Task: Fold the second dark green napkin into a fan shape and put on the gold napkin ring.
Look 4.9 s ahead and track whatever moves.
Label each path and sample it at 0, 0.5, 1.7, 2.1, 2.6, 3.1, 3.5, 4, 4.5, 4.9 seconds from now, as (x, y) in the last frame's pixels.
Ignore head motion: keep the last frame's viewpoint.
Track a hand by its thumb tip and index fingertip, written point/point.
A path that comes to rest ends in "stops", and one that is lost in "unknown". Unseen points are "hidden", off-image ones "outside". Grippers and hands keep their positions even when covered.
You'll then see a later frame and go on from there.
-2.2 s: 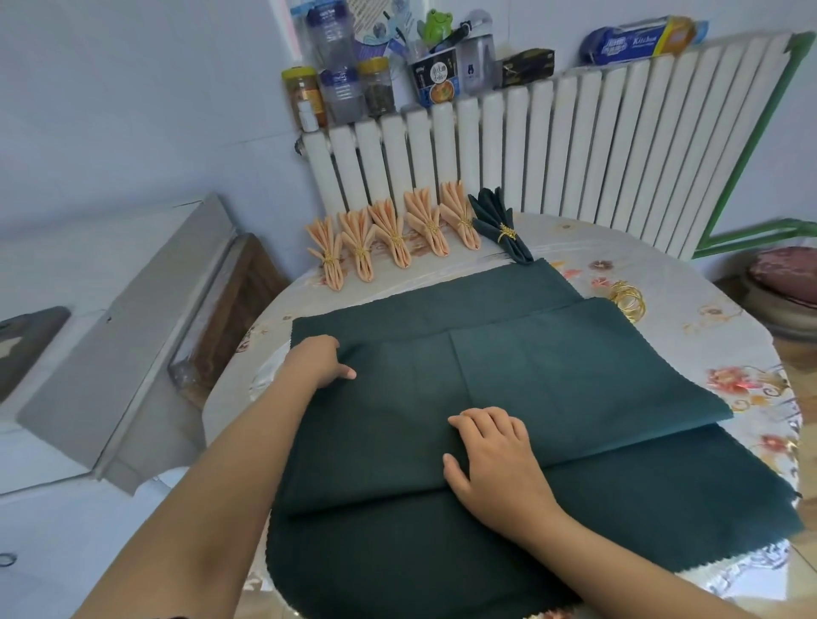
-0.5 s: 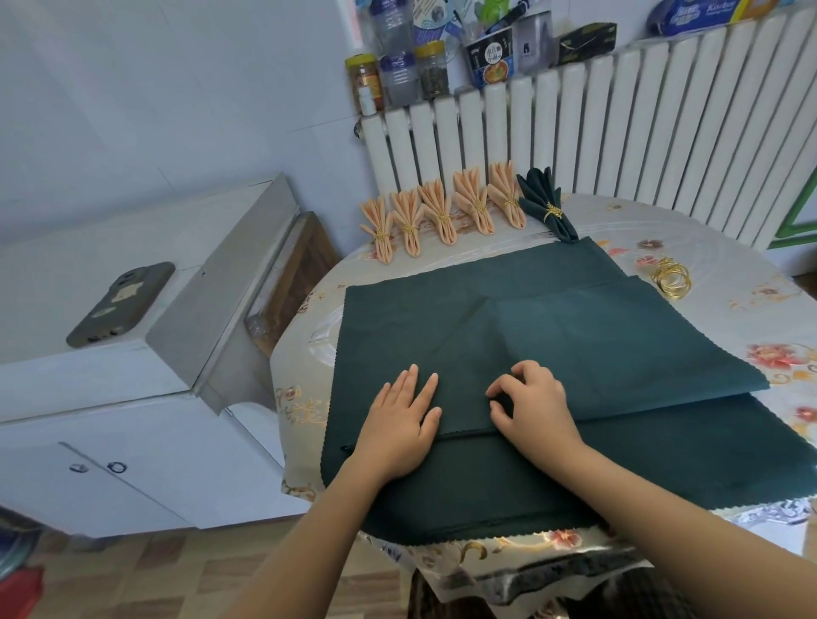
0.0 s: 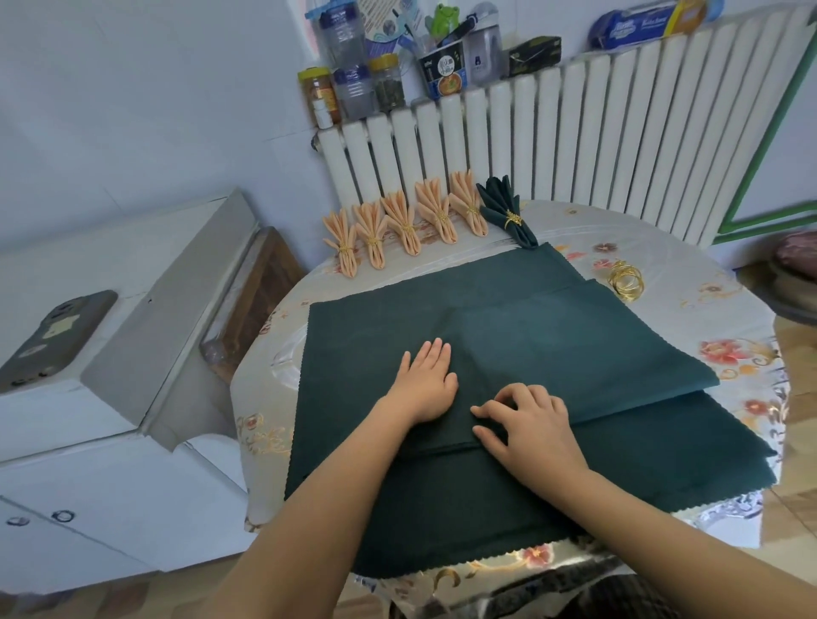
dark green cloth napkin: (511, 366) (512, 371) (506, 376) (504, 375) (507, 381) (507, 378) (506, 379) (489, 383) (480, 386) (506, 369)
left hand: (450, 367)/(444, 339) (455, 342)/(450, 318) (455, 340)/(451, 319) (462, 343)/(461, 323) (478, 348)/(475, 324) (482, 350)/(475, 327) (481, 342)/(473, 327) (427, 449)/(422, 448) (399, 435)/(398, 437) (432, 340)/(449, 344)
right hand: (475, 433)/(480, 421) (475, 421)/(477, 414) (551, 322)/(533, 303) (522, 407)/(510, 392) (510, 427)/(506, 421) (509, 436)/(497, 423) (507, 441)/(492, 436) (492, 448)/(501, 444) (491, 441)/(503, 440) (485, 432)/(503, 434)

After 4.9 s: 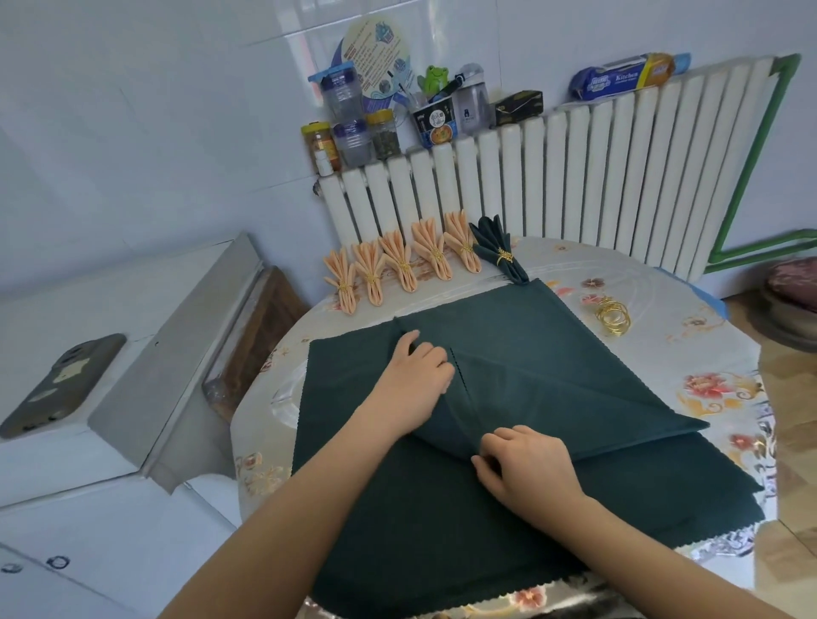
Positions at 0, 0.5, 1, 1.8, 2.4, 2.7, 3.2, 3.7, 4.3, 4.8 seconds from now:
dark green cloth napkin: (498, 406) (508, 405) (505, 404) (506, 406) (499, 406) (500, 407) (503, 408) (493, 422) (472, 420) (472, 420)
left hand: (426, 378)/(443, 382) (453, 381)/(437, 356) (443, 367)/(439, 348) (450, 360)/(443, 342) (482, 454)/(492, 432) (499, 466)/(495, 454) (525, 465)/(509, 459) (500, 478)/(489, 485) (492, 462)/(474, 475) (492, 466)/(489, 419)
right hand: (479, 469)/(496, 472) (488, 456)/(485, 457) (488, 455)/(481, 456) (485, 451)/(488, 464) (487, 479)/(493, 464) (511, 473)/(511, 461) (551, 481)/(553, 471) (612, 431)/(610, 417) (476, 390)/(472, 377) (487, 382)/(491, 362)

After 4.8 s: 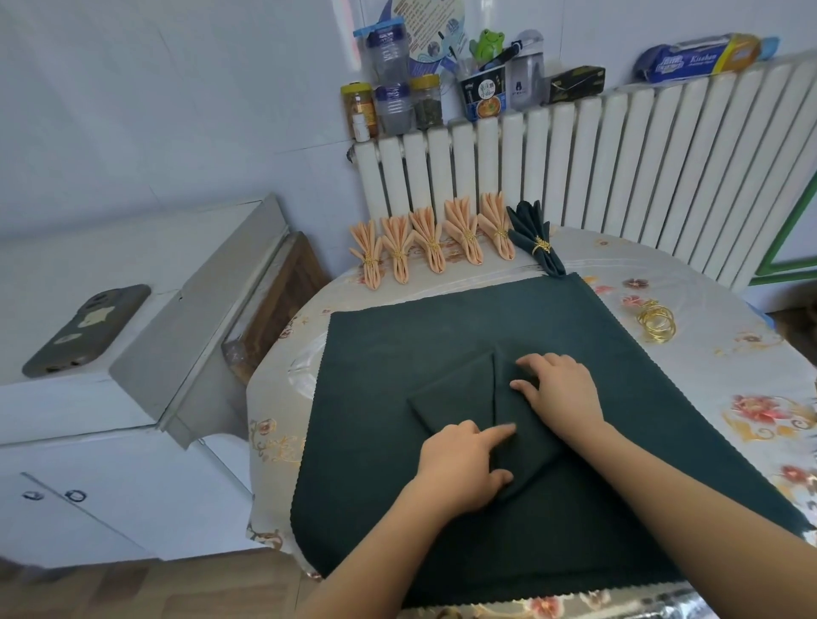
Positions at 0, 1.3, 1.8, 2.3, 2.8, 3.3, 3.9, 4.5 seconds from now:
dark green cloth napkin: (494, 415) (506, 433) (505, 469) (495, 469) (503, 472) (504, 455) stops
left hand: (512, 465)/(513, 416) (515, 465)/(518, 437) (536, 469)/(533, 444) (463, 460)/(476, 420) (478, 496)/(482, 489) (491, 524)/(485, 489) (470, 460)/(483, 443) (521, 412)/(545, 400)
right hand: (513, 376)/(519, 357) (566, 489)/(566, 497) (551, 485)/(536, 467) (550, 483)/(536, 472) (558, 520)/(553, 508) (542, 471)/(550, 472) (558, 477)/(543, 472) (540, 479)/(546, 494)

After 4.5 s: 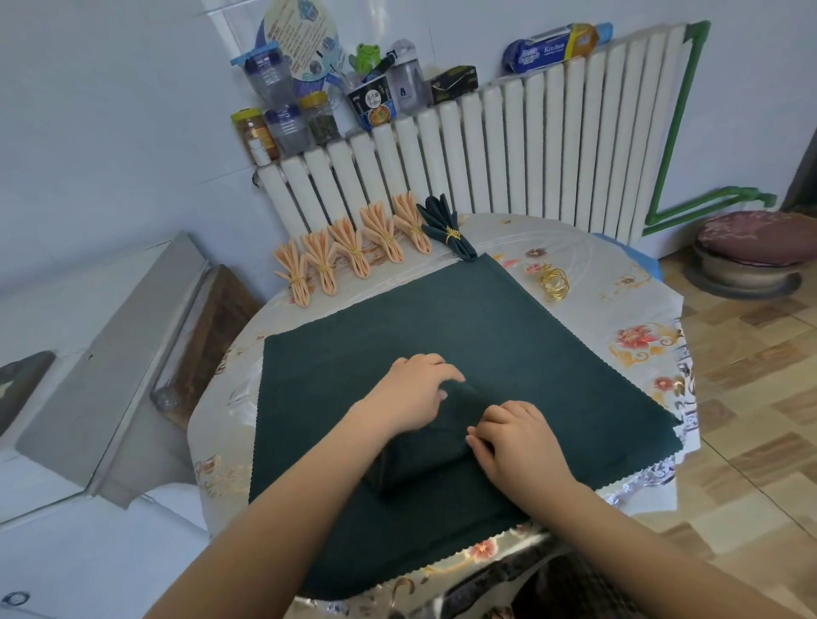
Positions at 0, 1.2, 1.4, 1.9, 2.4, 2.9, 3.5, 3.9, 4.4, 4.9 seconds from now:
dark green cloth napkin: (440, 431) (459, 432) (458, 436) (447, 434) (451, 435) (451, 437) (445, 446) (449, 452) (459, 446) (423, 450)
left hand: (446, 387)/(467, 371) (451, 434)/(464, 423) (445, 440)/(460, 422) (439, 441)/(431, 412) (438, 437)/(442, 433) (443, 429)/(446, 428) (445, 440)/(442, 407) (446, 439)/(432, 422) (426, 438)/(427, 432) (399, 463)/(364, 466)
right hand: (470, 441)/(478, 453) (492, 442)/(481, 421) (494, 446)/(478, 431) (499, 424)/(487, 422) (497, 432)/(483, 437) (485, 456)/(485, 448) (466, 430)/(467, 403) (466, 426)/(471, 413) (475, 452)/(473, 443) (465, 426)/(453, 421)

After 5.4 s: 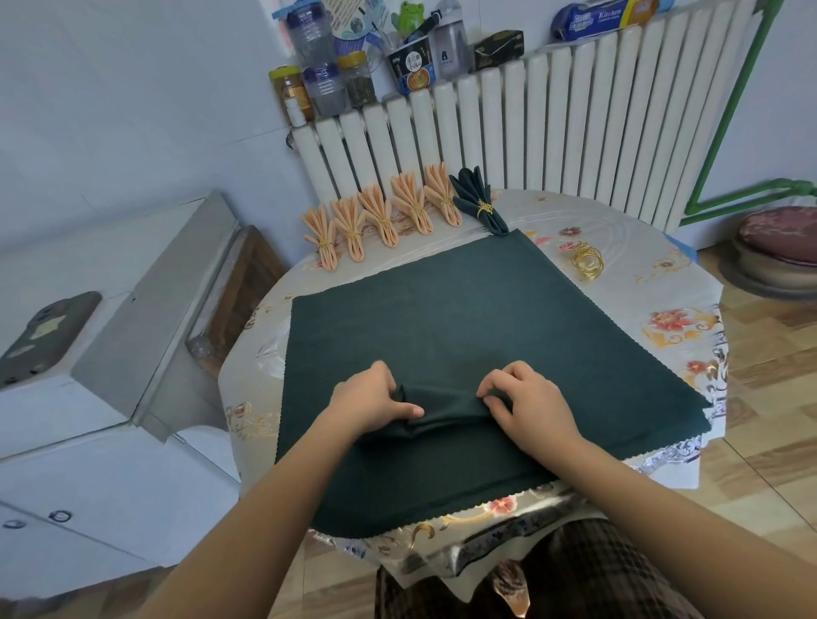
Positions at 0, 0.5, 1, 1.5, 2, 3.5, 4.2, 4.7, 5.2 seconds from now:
dark green cloth napkin: (443, 410) (460, 411) (462, 390) (467, 379) (502, 316) (500, 305) (483, 370) (470, 387) (465, 372)
gold leaf napkin ring: hidden hidden hidden hidden hidden (560, 297) (508, 376) (473, 412) (471, 391)
left hand: (422, 408)/(400, 389) (442, 417)/(461, 385) (437, 396)/(446, 387) (460, 392)/(447, 372) (495, 323)/(485, 314) (477, 321)/(473, 316) (485, 373)/(487, 367) (447, 369)/(438, 367) (447, 370)/(449, 379)
right hand: (489, 399)/(483, 397) (488, 428)/(487, 406) (485, 403)/(489, 390) (484, 412)/(484, 383) (519, 326)/(516, 311) (526, 345)/(532, 313) (473, 402)/(489, 360) (466, 385)/(477, 387) (475, 374)/(475, 383)

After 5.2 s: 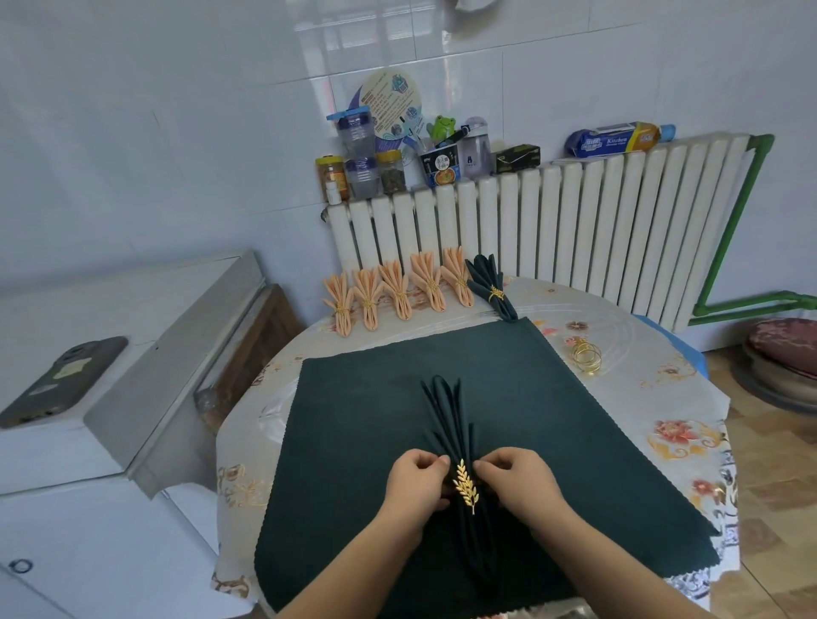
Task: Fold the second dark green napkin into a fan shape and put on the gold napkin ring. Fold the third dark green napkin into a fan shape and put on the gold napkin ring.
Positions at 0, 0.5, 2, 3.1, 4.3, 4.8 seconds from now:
dark green cloth napkin: (462, 466) (454, 324) (443, 278) (452, 308) stops
gold leaf napkin ring: (466, 486) (458, 335) (445, 284) (455, 316) stops
dark green cloth napkin: (479, 431) (479, 431) (479, 431) (479, 431) (462, 460) (464, 451)
left hand: (445, 455)/(446, 464) (443, 348)/(445, 350) (441, 309)/(440, 309) (468, 562)/(467, 548) (424, 521)/(433, 520) (391, 447)/(375, 473)
right hand: (473, 463)/(472, 473) (471, 344)/(469, 350) (467, 310)/(465, 307) (513, 578)/(500, 553) (518, 502)/(526, 515) (512, 427)/(530, 441)

